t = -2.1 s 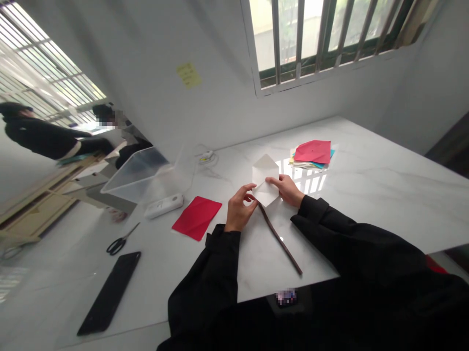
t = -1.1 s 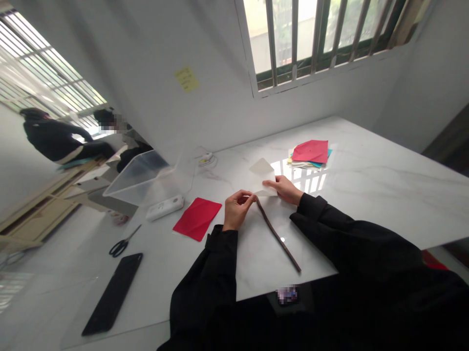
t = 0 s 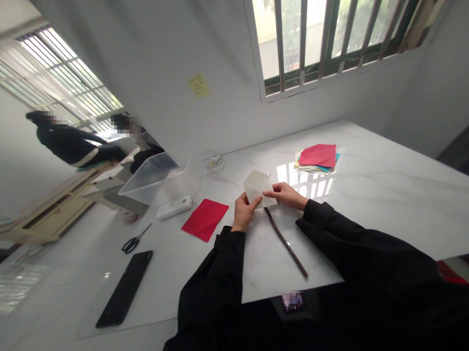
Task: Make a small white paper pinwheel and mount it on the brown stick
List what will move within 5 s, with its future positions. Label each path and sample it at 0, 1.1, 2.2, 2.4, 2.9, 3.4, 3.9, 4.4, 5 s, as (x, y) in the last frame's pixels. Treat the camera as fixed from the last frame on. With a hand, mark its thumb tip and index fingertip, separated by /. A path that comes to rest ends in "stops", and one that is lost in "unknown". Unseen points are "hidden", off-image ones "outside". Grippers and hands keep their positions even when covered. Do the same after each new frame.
left hand: (264, 196)/(258, 191) (256, 192)/(255, 191) (259, 193)/(257, 191) (259, 193)/(258, 191) (255, 192)/(255, 193) (252, 191)/(252, 192) (263, 196)/(261, 197) (249, 192)/(246, 192) (260, 196)/(255, 189)

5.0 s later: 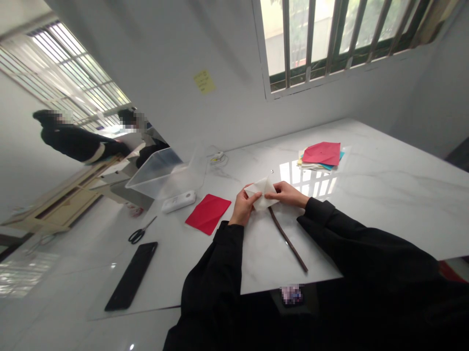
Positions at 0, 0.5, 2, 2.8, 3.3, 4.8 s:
right hand: (265, 196)/(266, 198) (266, 183)/(274, 192) (265, 191)/(272, 197) (265, 191)/(267, 191) unknown

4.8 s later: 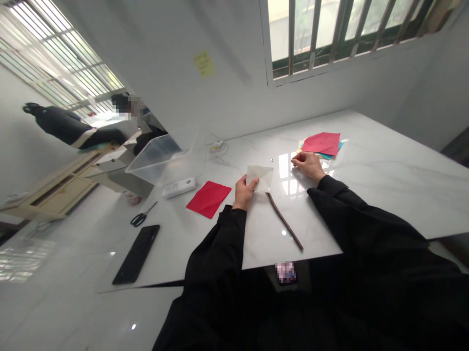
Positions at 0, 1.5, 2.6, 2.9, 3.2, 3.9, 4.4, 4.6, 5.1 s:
right hand: (293, 160)/(293, 162) (265, 180)/(265, 180) (265, 181)/(265, 181) (265, 180)/(265, 181) (265, 180)/(266, 180) (264, 179)/(268, 162) (265, 179)/(267, 166) (265, 179)/(267, 168) (265, 180)/(266, 173)

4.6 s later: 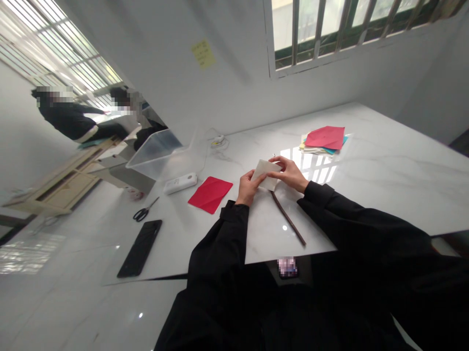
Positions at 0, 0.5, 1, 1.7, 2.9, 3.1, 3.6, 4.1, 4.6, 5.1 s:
white folded paper pinwheel: (265, 175) (267, 177) (267, 176) (266, 176) (266, 174) (269, 174) (283, 176) (279, 172) (279, 168) (281, 166)
brown stick: (284, 214) (284, 214) (284, 214) (284, 214) (284, 214) (284, 214) (282, 211) (256, 191) stops
left hand: (267, 174)/(264, 173) (267, 175)/(264, 173) (267, 175)/(264, 174) (267, 175)/(264, 174) (264, 172)/(260, 171) (258, 166)/(259, 171) (271, 181)/(267, 172) (271, 170)/(270, 166) (271, 166)/(273, 163) (275, 168)/(277, 163)
right hand: (267, 175)/(268, 164) (267, 175)/(268, 169) (266, 175)/(270, 173) (266, 175)/(269, 174) (266, 172)/(269, 169) (267, 173)/(270, 172) (284, 176)/(281, 174) (280, 172)/(280, 172) (281, 167)/(281, 166) (282, 164)/(283, 163)

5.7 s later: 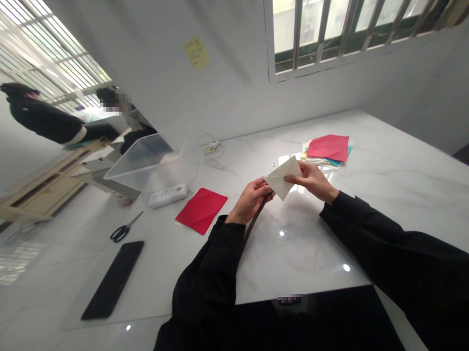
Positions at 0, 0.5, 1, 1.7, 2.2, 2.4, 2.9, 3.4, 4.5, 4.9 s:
white folded paper pinwheel: (284, 177) (283, 176) (289, 166) (272, 159) (279, 164) (279, 163) (278, 163) (277, 163) (280, 163) (287, 168)
small metal pin: hidden hidden hidden (273, 159) (280, 164) (280, 163) (278, 163) (278, 163) (280, 163) (287, 168)
left hand: (277, 187)/(278, 183) (277, 188)/(279, 181) (276, 187)/(277, 185) (263, 181)/(263, 179) (269, 185)/(268, 182) (268, 184)/(268, 182) (267, 184)/(266, 181) (266, 183)/(266, 180) (268, 184)/(267, 181) (274, 189)/(273, 186)
right hand: (285, 178)/(281, 171) (285, 177)/(281, 167) (292, 166)/(291, 157) (285, 171)/(297, 186) (299, 170)/(299, 150) (297, 177)/(294, 181) (294, 177)/(288, 172) (300, 174)/(292, 163) (300, 179)/(295, 178) (307, 169)/(303, 146)

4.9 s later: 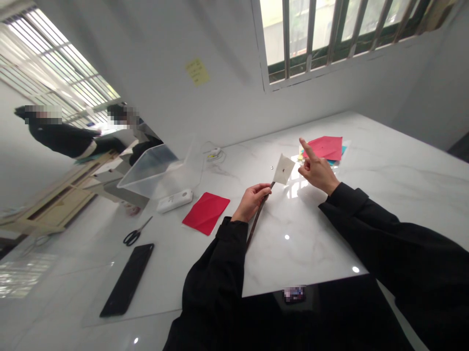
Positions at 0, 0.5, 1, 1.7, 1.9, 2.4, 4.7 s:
white folded paper pinwheel: (284, 170) (279, 168) (278, 167) (278, 168) (278, 166) (279, 169) (273, 165)
small metal pin: (284, 170) (280, 168) (279, 167) (279, 168) (278, 166) (280, 169) (273, 165)
right hand: (303, 169)/(298, 148) (302, 176)/(296, 172) (295, 186)/(293, 191) (298, 182)/(297, 186) (298, 183)/(296, 184) (299, 178)/(297, 161) unknown

